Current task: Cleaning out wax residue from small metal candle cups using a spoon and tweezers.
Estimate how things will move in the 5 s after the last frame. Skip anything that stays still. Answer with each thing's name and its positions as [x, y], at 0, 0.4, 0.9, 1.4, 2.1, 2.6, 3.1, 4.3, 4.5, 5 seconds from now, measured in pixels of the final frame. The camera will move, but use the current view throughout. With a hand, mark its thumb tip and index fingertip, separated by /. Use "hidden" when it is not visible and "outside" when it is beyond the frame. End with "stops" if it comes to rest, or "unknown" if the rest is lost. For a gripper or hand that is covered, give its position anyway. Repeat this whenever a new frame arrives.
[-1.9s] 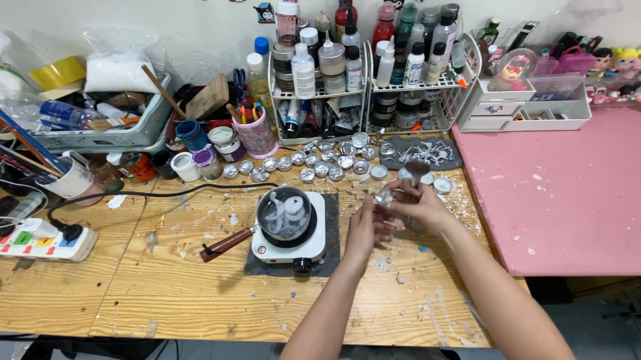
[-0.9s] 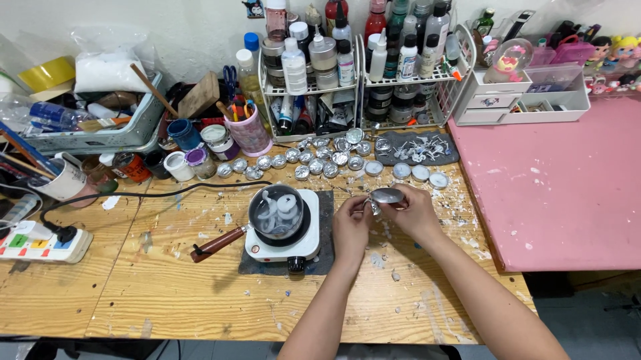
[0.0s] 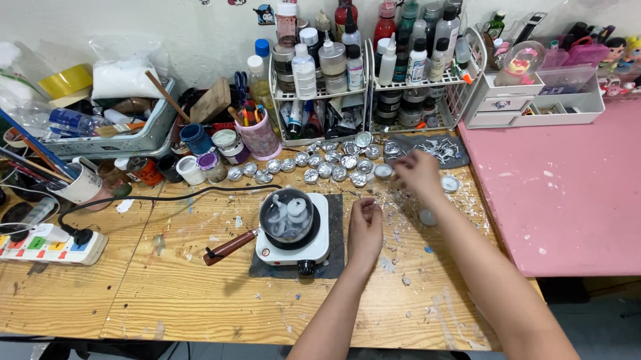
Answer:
metal spoon: hidden hidden [423, 177] [404, 179] [405, 201] [464, 191] [434, 211] [425, 227] [421, 228] [439, 214]
tealight cup with white wax: [411, 173] [411, 173] [411, 173] [404, 187] [393, 208] [382, 209] stops
tealight cup with white wax: [428, 216] [428, 216] [431, 198] hidden hidden [430, 197] stops
left hand: [378, 207]/[373, 201] [393, 213]/[391, 209] [399, 218]/[396, 212] [402, 219]/[398, 213] [379, 206]/[390, 204] [368, 203]/[390, 199] [367, 202]/[390, 199] [367, 202]/[381, 194] [372, 203]/[381, 194] [374, 203]/[388, 200]
right hand: [393, 165]/[396, 164] [437, 189]/[445, 178] [429, 210]/[441, 194] [406, 196]/[416, 177] [394, 223]/[396, 198] [455, 179]/[438, 187] [414, 203]/[409, 205] [405, 217]/[403, 213] [403, 219]/[400, 216] [415, 206]/[416, 213]

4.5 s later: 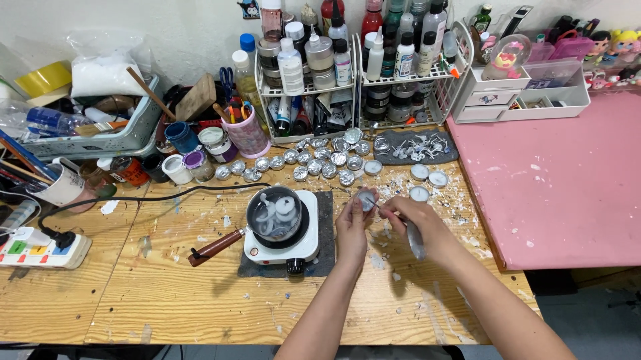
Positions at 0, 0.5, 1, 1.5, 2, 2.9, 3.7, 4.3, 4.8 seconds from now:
metal spoon: [405, 223] [423, 208] [424, 208] [432, 208] [433, 201] stops
tealight cup with white wax: [365, 201] [367, 202] [369, 204] [373, 207] [378, 216] [374, 214] stops
left hand: [357, 198]/[367, 190] [359, 199]/[374, 195] [356, 200]/[374, 194] [363, 201]/[376, 197] [367, 206]/[379, 204] [294, 265]/[280, 264] [301, 261]/[288, 268] [302, 262]/[284, 265] [302, 263]/[288, 269]
right hand: [386, 215]/[384, 211] [399, 201]/[400, 208] [404, 200]/[401, 206] [410, 196]/[396, 198] [398, 199]/[383, 202] stops

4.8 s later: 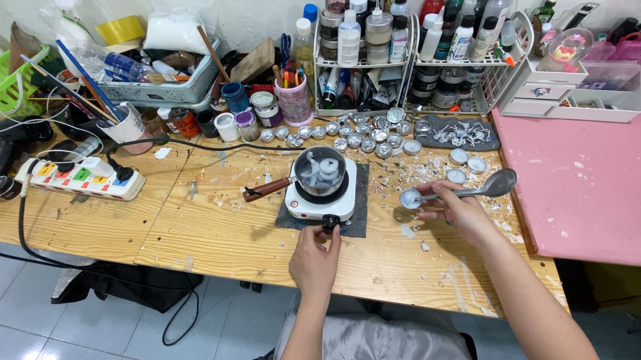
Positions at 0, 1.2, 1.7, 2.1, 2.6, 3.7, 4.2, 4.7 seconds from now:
metal spoon: [473, 190] [472, 189] [480, 190] [491, 190] [470, 197] [464, 214] [471, 209] [477, 211]
tealight cup with white wax: [410, 198] [411, 197] [416, 194] [427, 181] [418, 179] [415, 184] [409, 194] [414, 193]
left hand: [338, 231]/[323, 235] [336, 228]/[316, 229] [412, 197]/[400, 186] [420, 175]/[436, 176] [406, 172]/[427, 171] [407, 175]/[425, 181] [399, 181]/[416, 195] [402, 181]/[425, 191]
right hand: [437, 185]/[423, 189] [438, 183]/[422, 188] [445, 182]/[430, 185] [458, 175]/[447, 179] [459, 182]/[440, 182] [447, 199]/[444, 194] [449, 195]/[446, 204] [455, 196]/[451, 204]

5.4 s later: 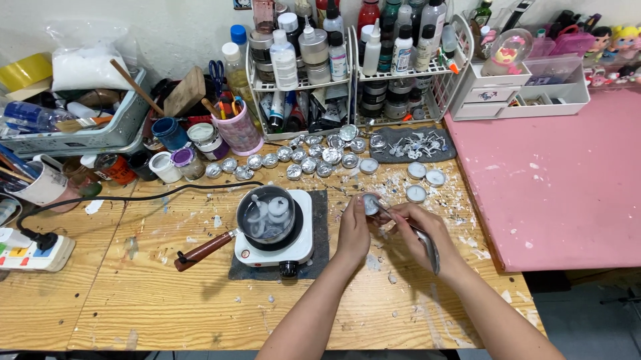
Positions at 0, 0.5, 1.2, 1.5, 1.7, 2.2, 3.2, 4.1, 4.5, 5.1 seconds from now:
metal spoon: [413, 232] [423, 222] [429, 220] [439, 226] [445, 216] [411, 228] [416, 219] [421, 219] [398, 237] [403, 230]
left hand: [359, 198]/[378, 202] [355, 196]/[373, 208] [359, 199]/[375, 213] [363, 200]/[386, 214] [366, 198]/[382, 216] [360, 197]/[379, 193] [352, 195]/[372, 206] [354, 197]/[372, 206] [348, 197]/[368, 197] [345, 196]/[365, 201]
right hand: [396, 219]/[390, 217] [399, 211]/[393, 213] [402, 210]/[401, 220] [408, 215]/[407, 222] [419, 203]/[416, 210] [394, 222]/[391, 211] [397, 212]/[391, 206] [398, 210]/[393, 215] [386, 227]/[388, 223] [389, 220]/[387, 220]

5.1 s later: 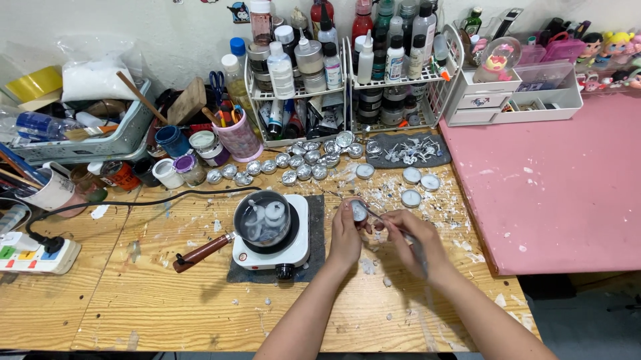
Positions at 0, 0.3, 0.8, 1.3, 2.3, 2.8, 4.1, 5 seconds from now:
metal spoon: [403, 235] [417, 229] [425, 219] [429, 219] [408, 235] [415, 225] [397, 244] [409, 231]
right hand: [388, 225]/[386, 225] [398, 220]/[396, 222] [401, 214]/[406, 224] [409, 209]/[407, 218] [390, 224]/[391, 227] [393, 219]/[395, 223] [383, 233]/[384, 232] [392, 223]/[390, 224]

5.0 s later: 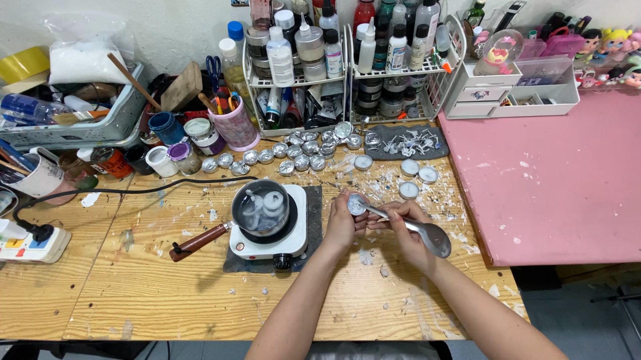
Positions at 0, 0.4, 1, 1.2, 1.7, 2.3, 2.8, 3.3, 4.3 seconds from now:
metal spoon: [409, 224] [413, 222] [407, 224] [406, 225] [410, 247] [411, 231] [401, 237] [405, 238] [409, 229]
tealight cup with white wax: [356, 204] [361, 200] [356, 205] [358, 210] [354, 218] [359, 203] [359, 203] [365, 207] [356, 211]
left hand: [341, 190]/[363, 203] [345, 187]/[367, 194] [343, 193]/[362, 201] [348, 195]/[364, 210] [348, 203]/[366, 226] [348, 195]/[366, 194] [352, 197]/[365, 189] [354, 199]/[371, 203] [348, 200]/[361, 205]
right hand: [391, 215]/[390, 217] [392, 212]/[393, 212] [391, 215]/[389, 216] [389, 217]/[386, 221] [388, 232]/[380, 238] [392, 217]/[390, 225] [389, 225]/[388, 222] [386, 224]/[388, 227] [386, 220]/[383, 219]

